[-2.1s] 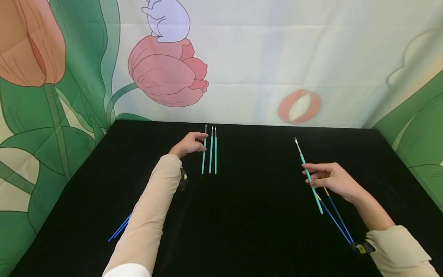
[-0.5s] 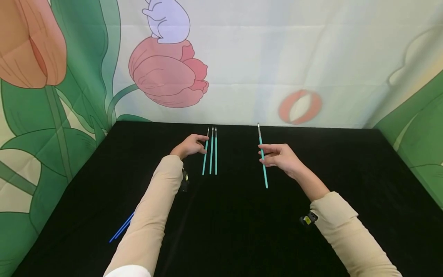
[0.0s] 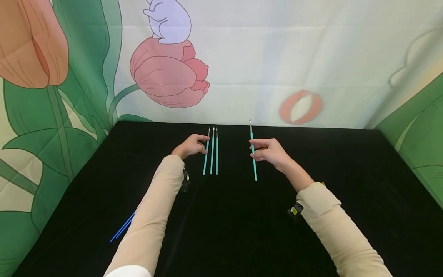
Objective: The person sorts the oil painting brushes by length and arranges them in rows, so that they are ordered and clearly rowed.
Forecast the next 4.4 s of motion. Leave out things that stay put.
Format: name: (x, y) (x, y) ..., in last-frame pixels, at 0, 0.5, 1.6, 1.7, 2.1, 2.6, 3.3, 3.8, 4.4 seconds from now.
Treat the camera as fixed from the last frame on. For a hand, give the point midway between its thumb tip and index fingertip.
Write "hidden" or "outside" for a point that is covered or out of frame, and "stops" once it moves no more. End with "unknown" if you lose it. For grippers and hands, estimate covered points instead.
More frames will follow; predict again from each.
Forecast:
teal paintbrush: (253, 150) (246, 146) (234, 146) (233, 146) (227, 148) (224, 149) stops
right hand: (249, 147) (243, 143) (231, 143) (230, 144) (225, 145) (222, 147) (229, 143) (239, 141) (248, 145)

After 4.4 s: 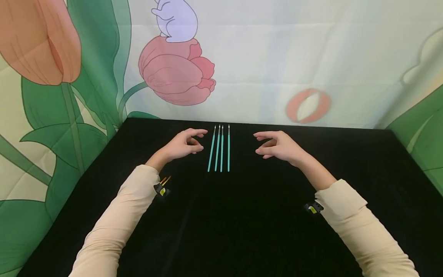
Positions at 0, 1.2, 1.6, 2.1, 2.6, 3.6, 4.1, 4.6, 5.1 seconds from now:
blue paintbrush with gold ferrule: (342, 213) (342, 213) (342, 213) (342, 213) (342, 213) (342, 213) (342, 213) (350, 218) (348, 219)
left hand: (206, 140) (193, 155) (188, 162) (179, 169) (169, 175) (157, 192) stops
right hand: (253, 144) (291, 158) (301, 164) (312, 174) (320, 182) (329, 198) (329, 202) stops

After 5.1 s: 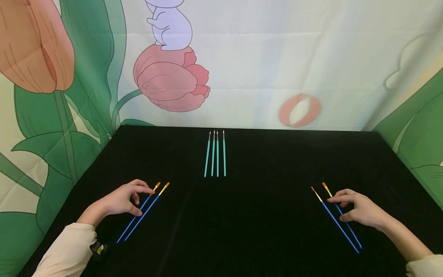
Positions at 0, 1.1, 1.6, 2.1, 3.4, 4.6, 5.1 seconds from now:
blue paintbrush with gold ferrule: (138, 212) (138, 199) (147, 196) (158, 191) (180, 200) (191, 209) (194, 213)
blue paintbrush with gold ferrule: (342, 215) (340, 205) (333, 202) (327, 200) (314, 197) (307, 197) (303, 198)
left hand: (155, 199) (152, 187) (159, 184) (168, 180) (188, 186) (199, 197) (201, 200)
right hand: (326, 203) (325, 193) (321, 190) (314, 189) (303, 185) (295, 185) (292, 187)

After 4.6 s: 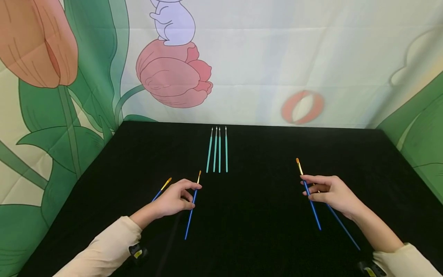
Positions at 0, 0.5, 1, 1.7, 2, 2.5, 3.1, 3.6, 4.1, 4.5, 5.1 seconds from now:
blue paintbrush with gold ferrule: (309, 194) (305, 195) (290, 200) (272, 195) (265, 194) (251, 192) (235, 198) (227, 200) (221, 200) (217, 203) (213, 203)
right hand: (297, 182) (294, 184) (280, 188) (265, 182) (259, 180) (246, 179) (233, 185) (226, 186) (220, 186) (216, 190) (212, 191)

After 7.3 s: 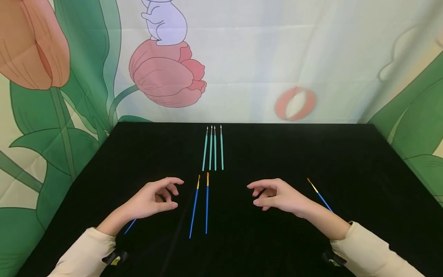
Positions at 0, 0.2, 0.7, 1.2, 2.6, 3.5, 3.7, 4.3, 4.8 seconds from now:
blue paintbrush with gold ferrule: (131, 225) (131, 225) (131, 225) (131, 225) (146, 204) (143, 204) (142, 203) (143, 201) (151, 195)
blue paintbrush with gold ferrule: (329, 207) (329, 207) (329, 207) (329, 207) (329, 207) (327, 207) (331, 206) (331, 200) (324, 196)
left hand: (183, 190) (180, 188) (172, 187) (164, 188) (159, 195) (157, 195) (156, 195) (156, 191) (163, 185)
right hand: (250, 190) (257, 188) (274, 184) (285, 184) (311, 186) (315, 201) (319, 199) (319, 192) (313, 186)

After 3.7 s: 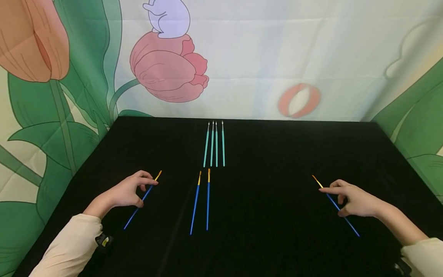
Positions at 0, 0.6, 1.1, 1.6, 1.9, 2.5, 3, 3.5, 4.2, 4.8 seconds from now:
blue paintbrush with gold ferrule: (143, 199) (144, 198) (153, 192) (162, 189) (168, 185) (184, 184) (194, 186) (205, 193) (214, 200) (216, 201)
blue paintbrush with gold ferrule: (336, 205) (335, 200) (329, 196) (320, 192) (316, 189) (311, 187) (307, 187) (306, 188) (304, 188) (290, 188)
left hand: (156, 191) (156, 187) (164, 181) (172, 177) (178, 173) (190, 171) (200, 174) (209, 180) (218, 187) (219, 188)
right hand: (320, 197) (321, 190) (314, 185) (308, 181) (305, 179) (299, 177) (297, 177) (296, 177) (295, 177) (281, 176)

